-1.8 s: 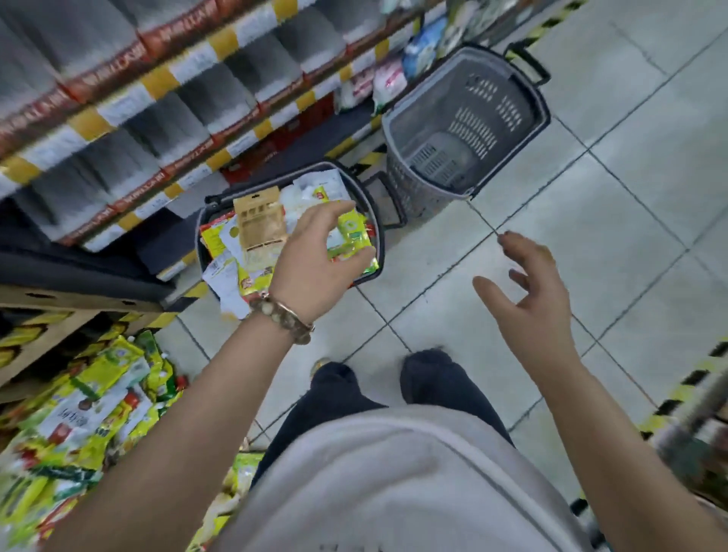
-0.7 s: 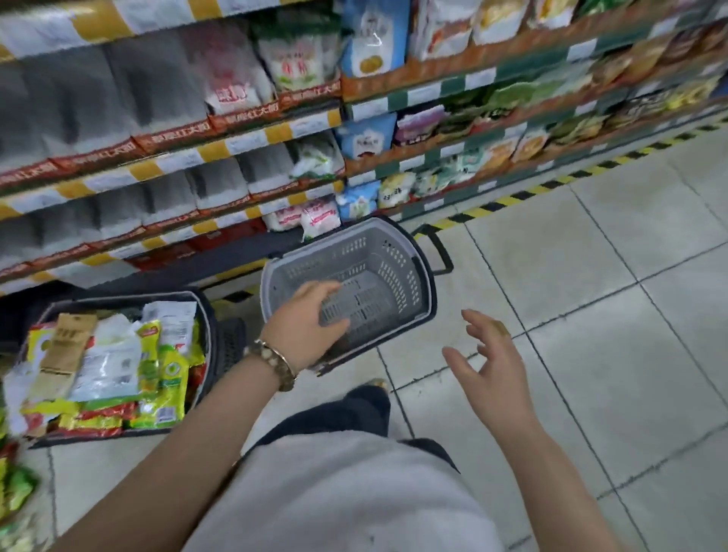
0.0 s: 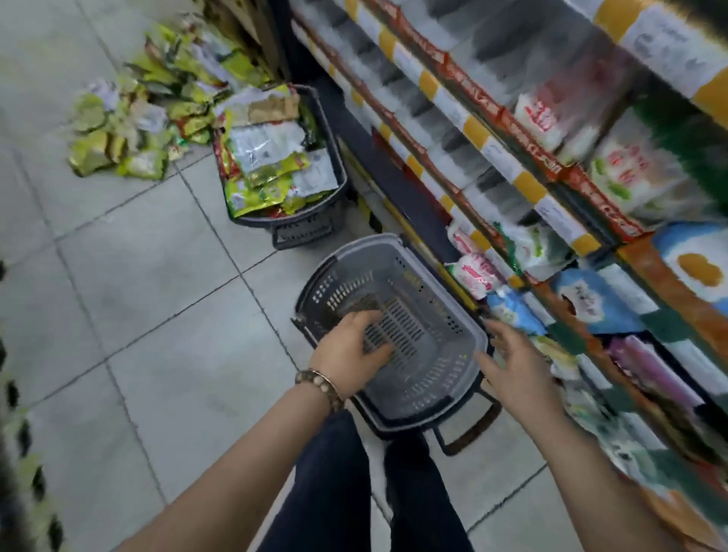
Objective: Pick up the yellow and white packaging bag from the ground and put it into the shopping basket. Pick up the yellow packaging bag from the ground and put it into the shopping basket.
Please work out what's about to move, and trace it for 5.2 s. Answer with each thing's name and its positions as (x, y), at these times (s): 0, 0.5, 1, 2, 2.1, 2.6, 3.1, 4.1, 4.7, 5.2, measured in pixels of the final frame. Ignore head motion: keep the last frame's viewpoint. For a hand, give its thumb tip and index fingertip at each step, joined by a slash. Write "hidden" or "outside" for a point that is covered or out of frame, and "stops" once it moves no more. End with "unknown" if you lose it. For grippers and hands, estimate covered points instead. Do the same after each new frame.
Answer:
grey plastic shopping basket: (394, 333) (389, 329) (385, 329) (235, 329) (227, 319) (201, 269) (187, 234) (187, 187) (204, 166) (195, 162)
left hand: (390, 341)/(382, 308) (357, 375)/(326, 363) (339, 382)/(310, 371) (174, 372)/(152, 381) (162, 359)/(140, 368) (124, 279)/(106, 282) (107, 225)/(94, 223) (111, 160)/(100, 154) (121, 145)/(114, 134) (117, 149)/(116, 142)
right hand: (470, 347)/(480, 317) (456, 322)/(460, 302) (443, 314)/(452, 303) (271, 290)/(283, 294) (259, 280)/(271, 283) (233, 236)/(246, 246) (213, 212)/(228, 215) (205, 176)/(208, 186) (220, 160)/(230, 177) (184, 146)/(202, 143)

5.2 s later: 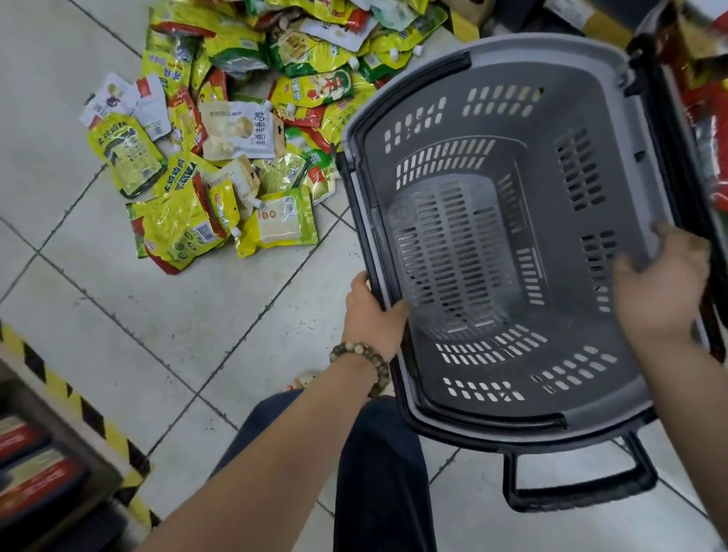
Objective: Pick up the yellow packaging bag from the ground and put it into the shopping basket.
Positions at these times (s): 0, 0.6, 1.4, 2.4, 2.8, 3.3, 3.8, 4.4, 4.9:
grey plastic shopping basket: (518, 245) (520, 263) stops
yellow and lime spouted pouch with white label: (279, 221) (279, 221) (279, 219) (229, 188) (213, 182) (197, 196) (206, 190) (183, 181) hidden
yellow chicken seasoning pouch with dark green base: (279, 173) (279, 173) (279, 173) (279, 173) (279, 173) (277, 173) (302, 163) (228, 175) (196, 191)
left hand: (402, 294)/(361, 265) (203, 263)/(190, 241) (250, 204)/(252, 193) (243, 199)/(244, 181) (208, 174)/(211, 175) (193, 191)/(193, 195) (203, 186)/(200, 186) (168, 172)/(208, 181) (180, 178)/(193, 188)
right hand: (622, 251)/(651, 227) (275, 252)/(279, 235) (298, 213)/(304, 215) (218, 154)/(217, 151) (263, 139)/(267, 131) (291, 164)/(301, 170) (320, 143)/(326, 136) (257, 188)/(270, 171) (260, 156)/(266, 158)

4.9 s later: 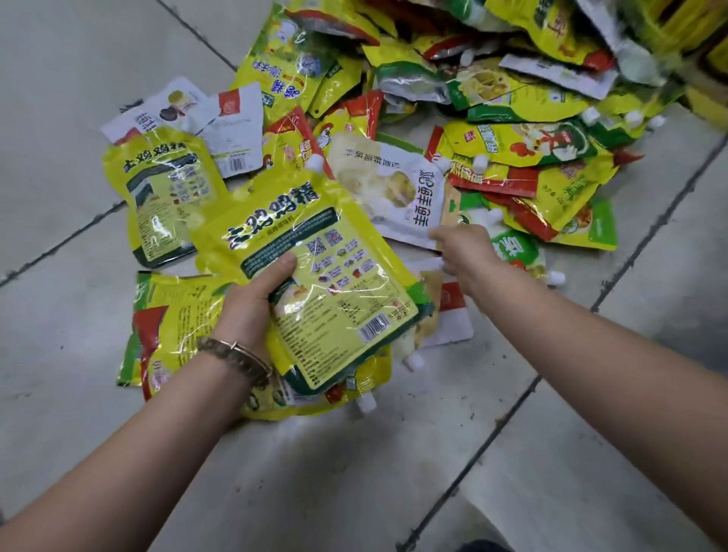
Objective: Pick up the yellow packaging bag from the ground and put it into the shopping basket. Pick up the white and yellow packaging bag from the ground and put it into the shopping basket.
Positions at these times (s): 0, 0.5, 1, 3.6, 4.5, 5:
yellow chicken seasoning pouch with dark green base: (318, 279) (305, 284) (308, 283) outside hidden hidden
white pouch with tan top and mushroom picture: (389, 191) (368, 180) (383, 203) outside hidden hidden
left hand: (303, 249)/(287, 268) (288, 258)/(290, 274) (286, 263)/(298, 272) outside (381, 265)/(377, 167) (228, 362)/(217, 321)
right hand: (424, 230)/(445, 235) (384, 210)/(407, 170) (368, 200)/(400, 192) outside (466, 252)/(454, 196) (275, 307)/(317, 283)

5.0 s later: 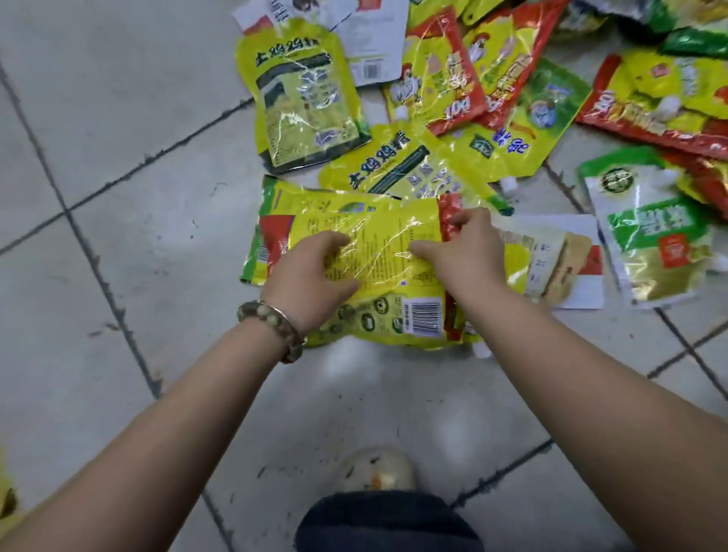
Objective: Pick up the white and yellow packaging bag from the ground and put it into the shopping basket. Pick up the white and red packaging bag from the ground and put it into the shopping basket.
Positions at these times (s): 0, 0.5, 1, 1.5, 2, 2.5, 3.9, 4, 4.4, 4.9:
large yellow bag with red ends: (364, 267) (366, 275) (378, 249) (302, 328) (291, 337) (290, 335) (308, 318) (319, 308) (313, 298) (315, 297)
yellow bag with green edge and blue lettering: (301, 211) (301, 211) (301, 211) (301, 211) (301, 211) (341, 232) (397, 162) (415, 178) (354, 296) (360, 289)
yellow-green pouch paired with cream pouch: (526, 267) (526, 267) (526, 267) (526, 267) (526, 267) (526, 267) (526, 267) (526, 267) (526, 267) (480, 289)
left hand: (358, 279)/(349, 237) (363, 273)/(356, 251) (337, 288)/(303, 274) (284, 346)/(289, 312) (272, 344)/(274, 332) (273, 350)/(276, 325) (300, 317)/(300, 304) (303, 311)/(307, 294) (297, 279)/(349, 263) (330, 292)/(325, 277)
right hand: (409, 234)/(450, 217) (350, 280)/(367, 204) (403, 235)/(451, 236) (382, 250)/(404, 214) (377, 277)/(400, 201) (382, 243)/(385, 168) (441, 171)/(469, 154) (464, 180)/(508, 164) (403, 302)/(425, 295) (462, 274)/(501, 202)

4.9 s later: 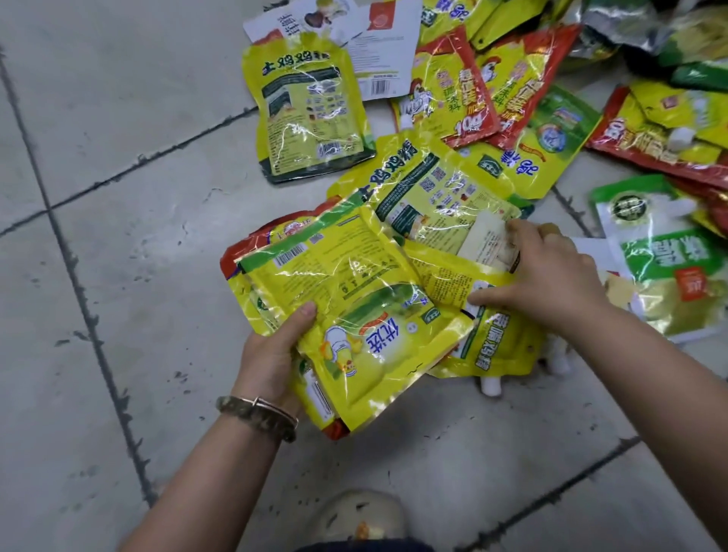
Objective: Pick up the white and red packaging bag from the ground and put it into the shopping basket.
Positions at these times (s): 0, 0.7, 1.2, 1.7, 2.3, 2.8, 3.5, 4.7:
large yellow bag with red ends: (305, 313) (324, 278) hidden hidden outside outside hidden hidden
yellow bag with green edge and blue lettering: (355, 307) (377, 278) hidden hidden outside outside hidden hidden
yellow-green pouch paired with cream pouch: (483, 313) (534, 243) hidden hidden outside outside hidden hidden
small white and red mushroom packet: (603, 262) hidden hidden hidden hidden hidden hidden (571, 277)
left hand: (322, 308)/(318, 293) (358, 281)/(339, 259) unknown
right hand: (464, 297)/(507, 223) (557, 228)/(577, 223) unknown

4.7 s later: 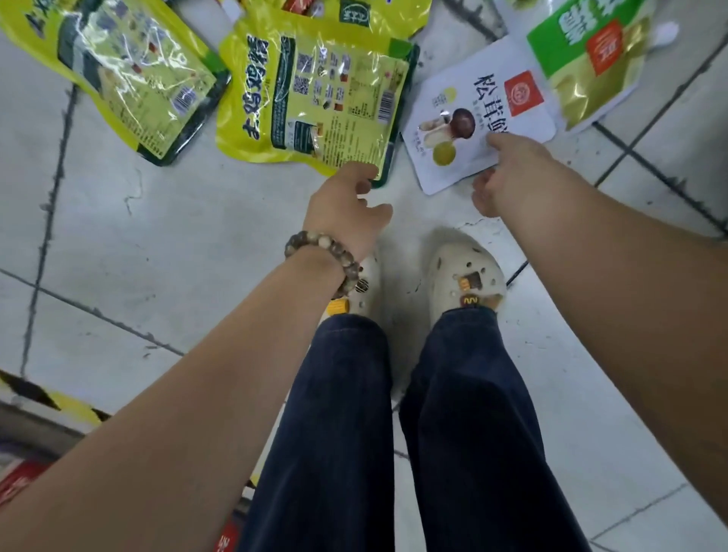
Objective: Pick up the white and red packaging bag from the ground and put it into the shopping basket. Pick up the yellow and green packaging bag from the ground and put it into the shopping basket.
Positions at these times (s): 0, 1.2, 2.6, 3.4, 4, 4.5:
small white and red mushroom packet: (478, 116) (270, 200) hidden hidden hidden hidden
yellow chicken seasoning pouch with dark green base: (318, 100) (305, 90) (67, 159) (69, 191) outside hidden
yellow chicken seasoning pouch with dark green base: (125, 63) (125, 63) (125, 63) (107, 36) hidden hidden
left hand: (384, 198)/(376, 164) (254, 198)/(250, 193) (85, 176)/(89, 197) (82, 200)/(67, 202) outside unknown
right hand: (483, 131)/(475, 143) (362, 79)/(376, 105) (223, 140)/(222, 124) (155, 68)/(187, 40) unknown

